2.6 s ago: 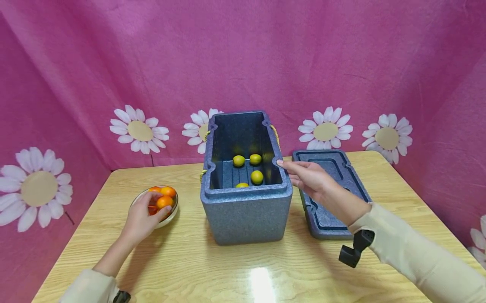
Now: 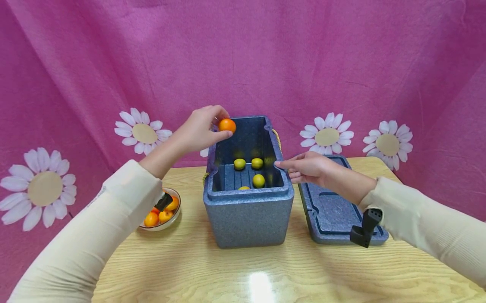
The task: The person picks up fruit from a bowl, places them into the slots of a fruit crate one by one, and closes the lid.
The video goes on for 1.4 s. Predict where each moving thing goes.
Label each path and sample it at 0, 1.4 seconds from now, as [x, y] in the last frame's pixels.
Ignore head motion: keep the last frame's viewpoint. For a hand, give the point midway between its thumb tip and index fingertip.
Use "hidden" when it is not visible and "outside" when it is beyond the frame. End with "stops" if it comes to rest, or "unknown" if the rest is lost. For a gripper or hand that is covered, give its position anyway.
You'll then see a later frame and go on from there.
orange tangerine: [227, 126] [252, 125]
left hand: [234, 128] [255, 124]

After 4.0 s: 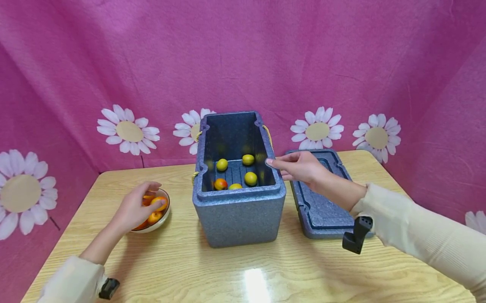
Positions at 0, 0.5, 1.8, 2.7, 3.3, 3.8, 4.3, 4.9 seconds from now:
orange tangerine: [159, 203] [159, 203] [160, 192] [174, 175] [179, 161] [187, 153] [196, 143] [212, 119]
left hand: [170, 191] [169, 199] [171, 189] [183, 172] [189, 160] [196, 153] [204, 142] [220, 119]

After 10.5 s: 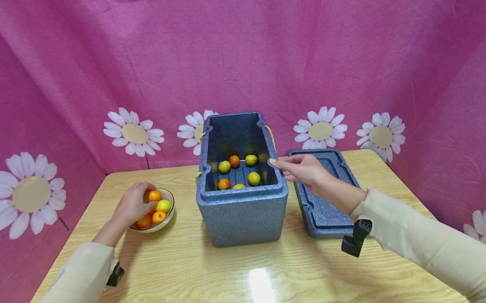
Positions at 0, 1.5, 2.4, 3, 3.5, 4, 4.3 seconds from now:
orange tangerine: [154, 196] [165, 170] [174, 158] [180, 146] [195, 128] [214, 110] [227, 100]
left hand: [163, 194] [175, 168] [183, 158] [189, 147] [203, 129] [219, 110] [231, 99]

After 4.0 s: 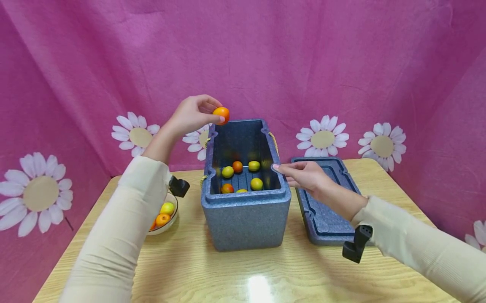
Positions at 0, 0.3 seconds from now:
orange tangerine: [220, 115] [233, 106]
left hand: [225, 116] [237, 105]

